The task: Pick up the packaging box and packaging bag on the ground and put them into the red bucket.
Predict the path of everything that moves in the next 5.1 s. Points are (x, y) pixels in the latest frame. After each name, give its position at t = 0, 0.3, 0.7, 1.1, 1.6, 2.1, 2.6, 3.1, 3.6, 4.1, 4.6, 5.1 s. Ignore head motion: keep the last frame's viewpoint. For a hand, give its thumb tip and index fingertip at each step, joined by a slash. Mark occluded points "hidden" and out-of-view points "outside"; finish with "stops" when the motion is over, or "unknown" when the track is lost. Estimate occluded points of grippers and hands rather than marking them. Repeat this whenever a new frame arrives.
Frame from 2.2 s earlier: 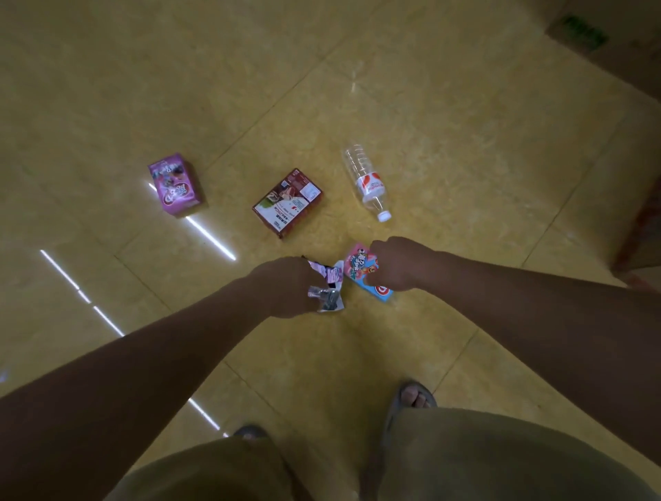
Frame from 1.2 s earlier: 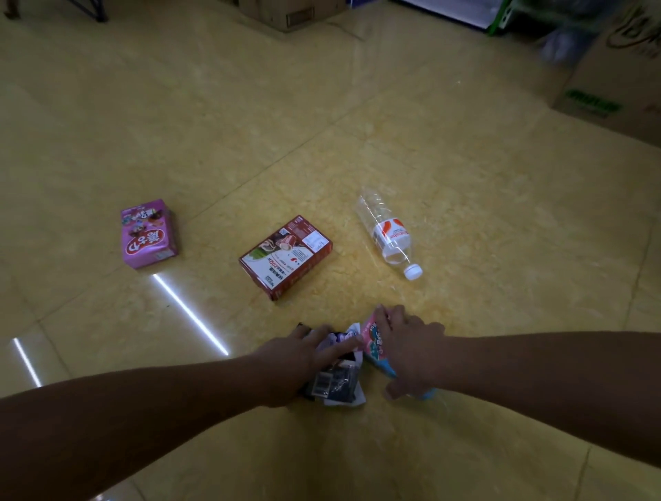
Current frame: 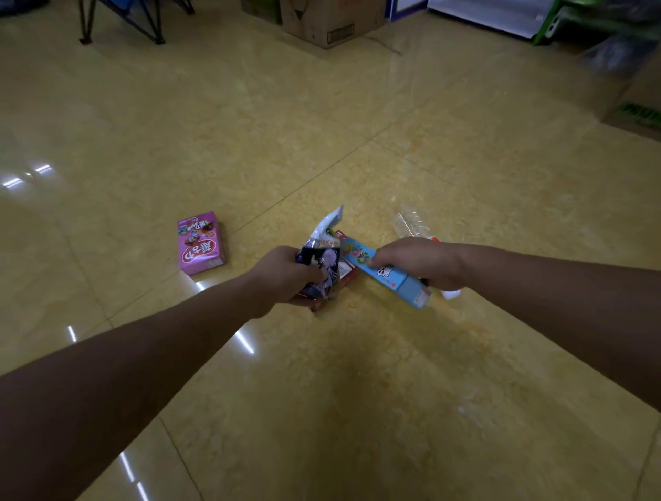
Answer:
black and silver snack bag: (322, 258) (290, 224) hidden hidden hidden hidden hidden hidden hidden hidden hidden hidden
blue and pink snack box: (382, 271) (400, 258) outside hidden hidden hidden hidden hidden hidden hidden hidden hidden
left hand: (324, 278)/(323, 275) (295, 264)/(301, 256) outside unknown
right hand: (367, 265)/(376, 273) (388, 251)/(390, 266) outside/(396, 25) unknown

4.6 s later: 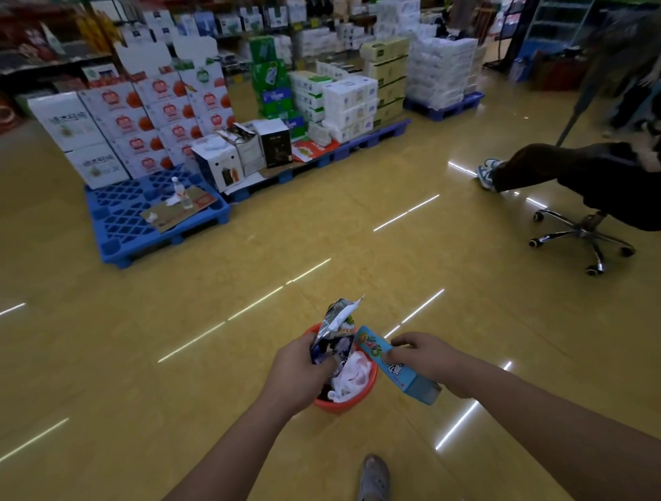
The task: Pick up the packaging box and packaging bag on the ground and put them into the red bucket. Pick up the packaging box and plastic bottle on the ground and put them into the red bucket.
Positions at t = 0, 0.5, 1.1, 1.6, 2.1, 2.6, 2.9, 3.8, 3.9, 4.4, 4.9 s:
black and silver snack bag: (336, 334) (322, 277) (313, 281) (312, 316) (321, 342) (324, 347) (322, 348) hidden hidden hidden hidden
blue and pink snack box: (397, 365) (368, 294) (347, 294) (329, 341) (322, 366) (322, 374) (321, 374) (341, 361) (341, 361) (341, 361) hidden
left hand: (332, 357)/(333, 357) (322, 292)/(319, 294) (312, 292)/(307, 295) (309, 325)/(305, 325) (313, 345)/(313, 344) (317, 349)/(316, 347) (314, 350)/(313, 349) (354, 314)/(351, 303) (365, 311)/(362, 299) (409, 276)/(408, 261) (432, 252)/(437, 238)
right hand: (383, 354)/(387, 345) (358, 296)/(362, 296) (341, 296)/(347, 300) (324, 343)/(332, 346) (317, 382)/(327, 366) (323, 384)/(326, 372) (324, 386)/(327, 372) (362, 343)/(366, 341) (370, 335)/(373, 334) (418, 295)/(423, 287) (447, 279)/(458, 273)

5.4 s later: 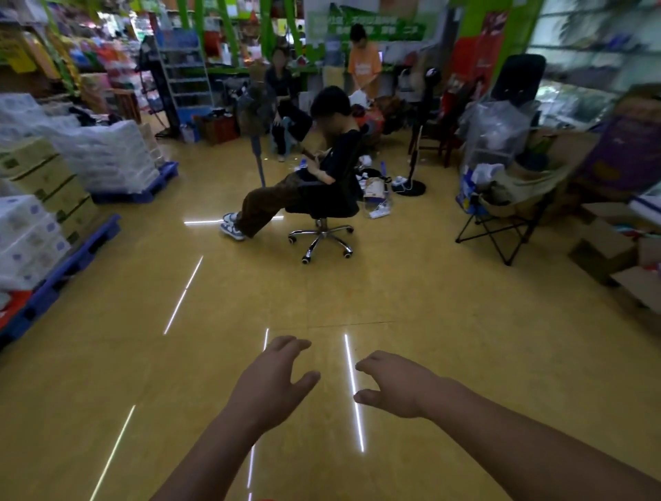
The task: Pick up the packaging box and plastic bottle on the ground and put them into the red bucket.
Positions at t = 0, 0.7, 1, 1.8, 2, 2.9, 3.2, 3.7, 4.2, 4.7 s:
left hand: (321, 369)/(313, 337) (562, 422)/(546, 378) outside outside outside outside outside outside outside outside
right hand: (353, 393)/(355, 360) (605, 466)/(598, 424) outside outside outside outside outside outside outside outside

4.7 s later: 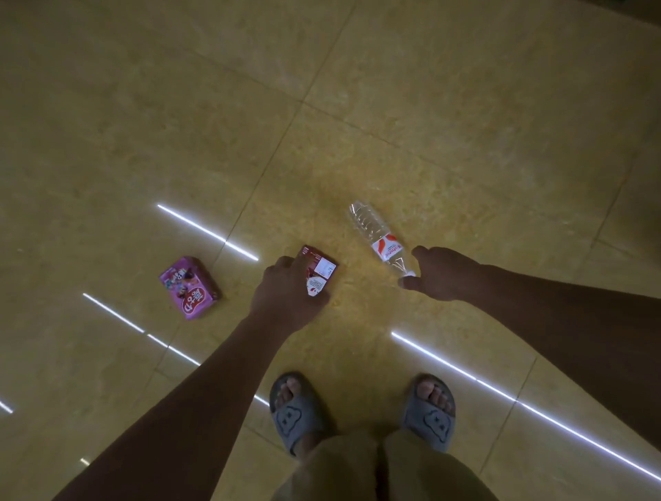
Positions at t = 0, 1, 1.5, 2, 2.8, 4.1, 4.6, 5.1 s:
dark red and white box: (314, 275) (308, 283) (298, 294) (180, 248) hidden hidden hidden hidden
clear plastic bottle: (381, 240) (370, 244) (362, 286) (309, 264) hidden hidden hidden hidden
left hand: (328, 294)/(312, 262) (326, 299)/(315, 251) (313, 328)/(300, 255) (170, 368)/(74, 144) unknown
right hand: (397, 279)/(419, 259) (382, 282)/(395, 249) (369, 286)/(384, 274) (283, 242)/(320, 201) unknown

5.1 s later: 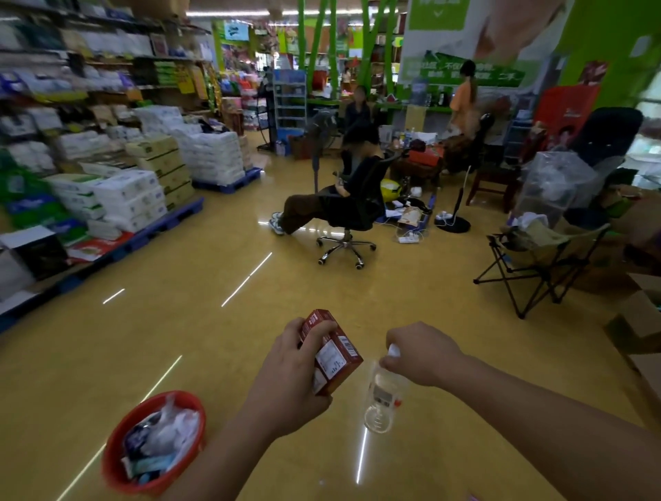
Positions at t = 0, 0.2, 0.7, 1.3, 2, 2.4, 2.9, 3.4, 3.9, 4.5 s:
dark red and white box: (329, 353) (277, 350) (187, 339) (116, 307) (36, 326) (32, 336) (106, 385) (149, 409) (170, 438) (164, 437)
clear plastic bottle: (385, 393) (339, 383) (253, 359) (189, 323) (124, 337) (109, 347) (128, 375) (131, 401) (147, 413) (159, 402)
left hand: (331, 396)/(334, 323) (284, 392)/(282, 320) (200, 381)/(190, 318) (138, 338)/(112, 294) (63, 349)/(34, 316) (56, 355)/(33, 326) (122, 397)/(103, 374) (165, 414)/(144, 398) (189, 425)/(179, 422) (185, 426)/(176, 415)
right hand: (379, 353)/(388, 346) (333, 346)/(343, 339) (240, 329)/(251, 322) (175, 299)/(187, 296) (117, 323)/(132, 319) (107, 334)/(120, 331) (132, 365)/(139, 364) (146, 386)/(141, 383) (172, 409)/(177, 402) (172, 412)/(183, 408)

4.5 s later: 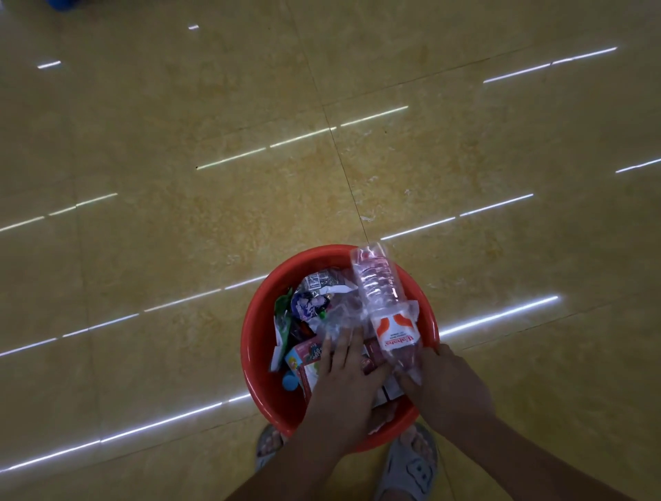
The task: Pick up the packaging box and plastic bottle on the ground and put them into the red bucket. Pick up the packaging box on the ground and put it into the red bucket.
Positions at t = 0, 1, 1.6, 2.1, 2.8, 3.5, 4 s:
dark red and white box: (351, 380) (382, 399) (382, 399) (382, 399) (382, 399) hidden hidden
left hand: (393, 408)/(393, 355) (397, 365)/(390, 334) (559, 381)/(530, 294) unknown
right hand: (394, 364)/(412, 360) (421, 377)/(441, 368) (560, 371)/(582, 346) unknown

